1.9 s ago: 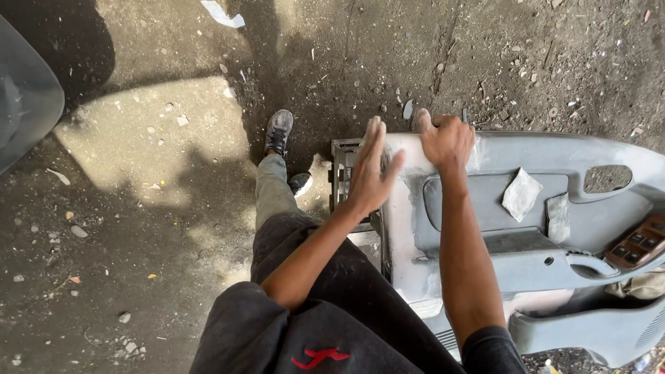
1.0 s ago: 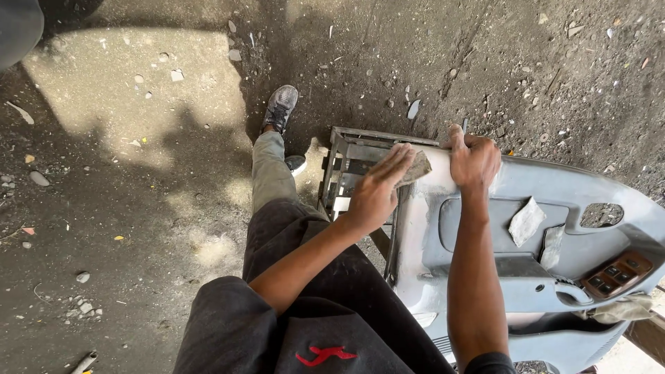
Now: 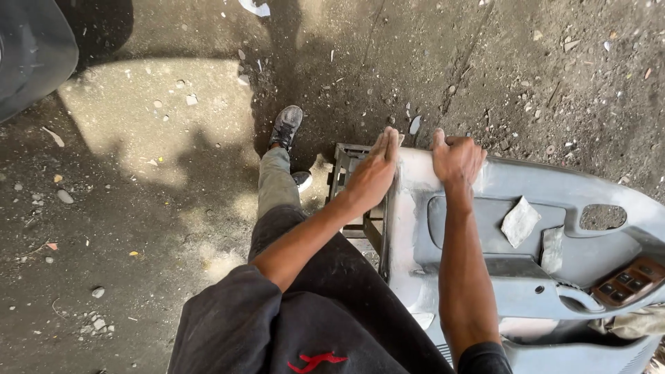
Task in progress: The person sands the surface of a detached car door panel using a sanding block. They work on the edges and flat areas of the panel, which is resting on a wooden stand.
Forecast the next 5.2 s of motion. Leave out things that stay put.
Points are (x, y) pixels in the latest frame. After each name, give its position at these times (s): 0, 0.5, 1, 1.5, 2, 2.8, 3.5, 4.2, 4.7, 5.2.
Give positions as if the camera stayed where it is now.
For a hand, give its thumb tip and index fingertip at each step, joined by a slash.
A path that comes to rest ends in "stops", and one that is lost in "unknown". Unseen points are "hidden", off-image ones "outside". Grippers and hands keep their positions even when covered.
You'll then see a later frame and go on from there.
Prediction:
gray car door panel: (527, 286) (533, 279) (539, 280) (539, 286) (539, 283) (529, 283) (521, 277) (519, 273) (516, 272) (513, 271)
sandpaper-wrapped sanding block: (396, 141) (395, 135) (394, 131) (390, 135) (399, 140) (387, 134) (387, 137) (396, 151) (402, 153) (395, 157)
left hand: (381, 162)/(392, 132) (382, 157)/(394, 129) (380, 162)/(393, 128) (379, 165)/(396, 129) (383, 164)/(404, 132) (370, 150)/(391, 123) (384, 163)/(385, 135) (384, 162)/(388, 135) (378, 165)/(395, 138) (375, 168)/(387, 138)
right hand: (435, 131)/(437, 157) (433, 130)/(436, 155) (440, 124)/(442, 145) (449, 125)/(446, 153) (442, 126)/(444, 146) (437, 124)/(444, 142) (443, 128)/(439, 143) (444, 120)/(441, 132) stops

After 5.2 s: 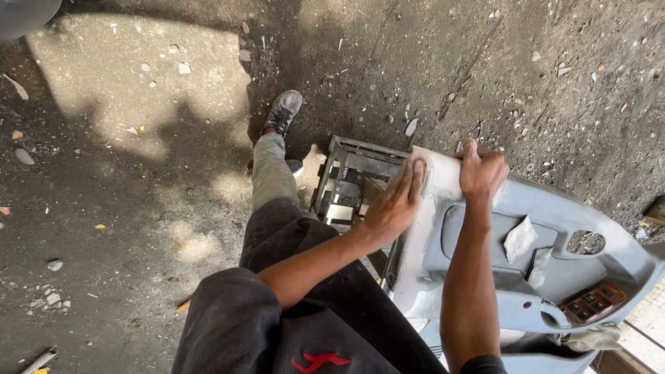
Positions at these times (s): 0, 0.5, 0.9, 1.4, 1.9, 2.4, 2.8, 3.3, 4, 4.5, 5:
gray car door panel: (519, 296) (523, 279) (530, 252) (536, 228) (537, 238) (535, 235) (539, 247) (536, 248) (535, 254) (538, 235) (532, 218)
sandpaper-wrapped sanding block: (421, 168) (427, 143) (434, 155) (435, 151) (440, 147) (440, 147) (437, 152) (439, 157) (424, 155) (438, 156) (370, 123)
left hand: (397, 176)/(416, 149) (413, 168)/(436, 143) (404, 172)/(429, 145) (408, 164)/(433, 140) (416, 168)/(443, 140) (413, 163)/(443, 142) (415, 161)/(431, 130) (409, 166)/(433, 143) (408, 162)/(423, 137) (412, 165)/(440, 146) (354, 143)/(370, 120)
right hand: (469, 138)/(464, 149) (472, 136)/(465, 150) (473, 138)/(464, 151) (471, 129)/(461, 148) (470, 140)/(464, 158) (471, 128)/(462, 146) (474, 130)/(463, 146) (471, 137)/(460, 155) (471, 134)/(461, 151) (471, 129)/(462, 149) (472, 125)/(463, 143)

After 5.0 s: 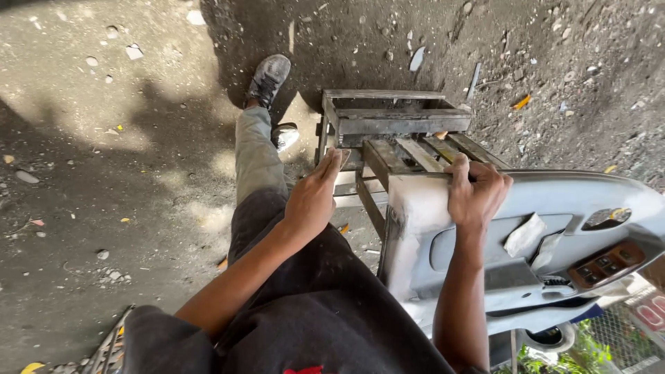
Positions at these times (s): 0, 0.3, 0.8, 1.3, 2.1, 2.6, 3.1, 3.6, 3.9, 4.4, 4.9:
gray car door panel: (519, 286) (514, 295) (518, 307) (514, 308) (510, 309) (509, 317) (512, 312) (514, 311) (512, 318) (506, 325) (506, 325)
sandpaper-wrapped sanding block: (341, 158) (393, 182) (393, 182) (366, 161) (405, 194) (409, 207) (399, 196) (400, 199) (357, 166) (399, 133) (360, 208)
left hand: (325, 183)/(339, 156) (383, 208)/(393, 185) (377, 203)/(387, 179) (362, 180)/(374, 157) (386, 213)/(401, 193) (383, 218)/(407, 205) (379, 217)/(396, 193) (375, 224)/(404, 206) (340, 186)/(366, 161) (397, 123)/(412, 129) (405, 189)/(401, 163)
right hand: (461, 161)/(452, 174) (457, 168)/(449, 186) (463, 170)/(453, 181) (465, 159)/(454, 170) (466, 165)/(453, 175) (463, 166)/(451, 179) (452, 170)/(445, 183) (459, 168)/(450, 180) (455, 178)/(457, 187) (394, 229)/(448, 238) (365, 210)/(359, 199)

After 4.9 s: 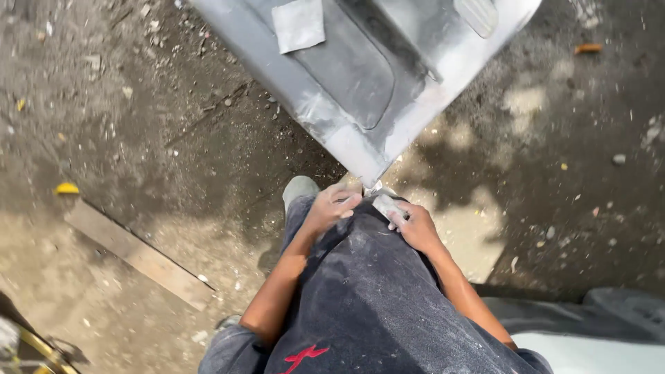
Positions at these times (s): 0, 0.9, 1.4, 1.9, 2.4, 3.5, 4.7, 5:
gray car door panel: (369, 42) outside outside outside (357, 8) outside (328, 81) (323, 100)
sandpaper-wrapped sanding block: (389, 207) (364, 189) (370, 185) (367, 195) (358, 189) (365, 205) (381, 185) (387, 177)
left hand: (358, 199)/(347, 184) (342, 141)/(343, 147) (343, 144)/(343, 149) (344, 143)/(343, 145) (343, 142)/(342, 145) (346, 146)/(344, 149) (360, 148)/(352, 145) (360, 149)/(354, 144)
right hand: (386, 213)/(385, 203) (352, 199)/(376, 199) (349, 186)/(379, 190) (357, 204)/(374, 195) (357, 190)/(360, 185) (360, 208)/(368, 205) (378, 180)/(384, 180) (382, 177)/(386, 177)

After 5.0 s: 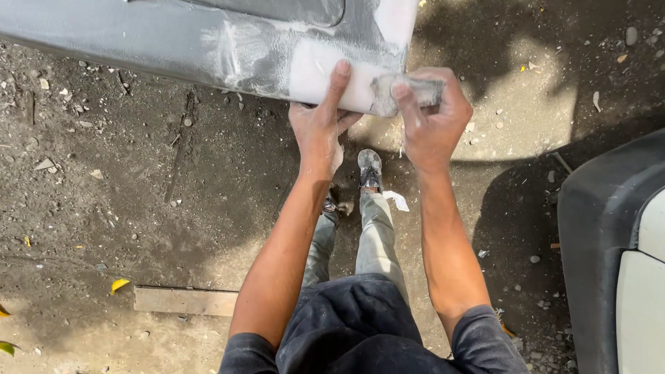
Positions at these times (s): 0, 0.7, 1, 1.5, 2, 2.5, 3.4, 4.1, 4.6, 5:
gray car door panel: (223, 26) (223, 28) (223, 21) (237, 30) (236, 28) outside outside outside outside outside
sandpaper-wrapped sanding block: (407, 92) (418, 87) (478, 52) (437, 124) (415, 126) (453, 106) (401, 30) (417, 38) (418, 37) (403, 22)
left hand: (342, 75)/(332, 75) (345, 82)/(335, 86) (344, 77)/(335, 82) (345, 81)/(333, 83) (343, 85)/(332, 90) (341, 75)/(301, 88) (310, 57)/(296, 69) (324, 54)/(298, 87) (322, 55)/(301, 86) (325, 48)/(305, 90)
right hand: (401, 97)/(407, 93) (408, 78)/(413, 74) (464, 39)/(484, 28) (420, 120)/(429, 106) (398, 126)/(406, 117) (437, 103)/(446, 103) (377, 37)/(387, 21) (378, 40)/(402, 28) (399, 51)/(405, 34) (375, 34)/(383, 22)

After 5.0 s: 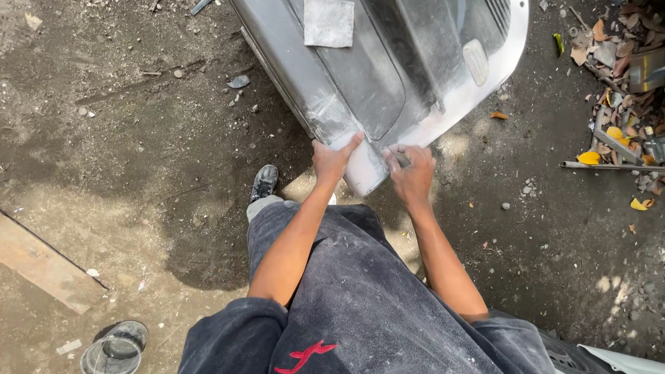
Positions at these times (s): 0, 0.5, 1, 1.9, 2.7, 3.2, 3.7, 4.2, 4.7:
sandpaper-wrapped sanding block: (398, 158) (403, 156) (409, 154) (435, 150) (409, 169) (402, 170) (403, 165) (404, 167) (422, 148)
left hand: (361, 137)/(324, 141) (363, 138)/(322, 139) (364, 136)/(326, 141) (359, 137)/(310, 141) (361, 138)/(310, 141) (362, 138)/(316, 142) (361, 134)/(326, 136) (365, 136)/(316, 139) (364, 137)/(319, 141)
right hand: (385, 152)/(390, 150) (387, 151)/(396, 149) (392, 155)/(401, 155) (418, 139)/(422, 138) (398, 162)/(408, 159) (395, 168)/(400, 166) (391, 163)/(404, 158) (392, 162)/(403, 158) (411, 143)/(420, 149)

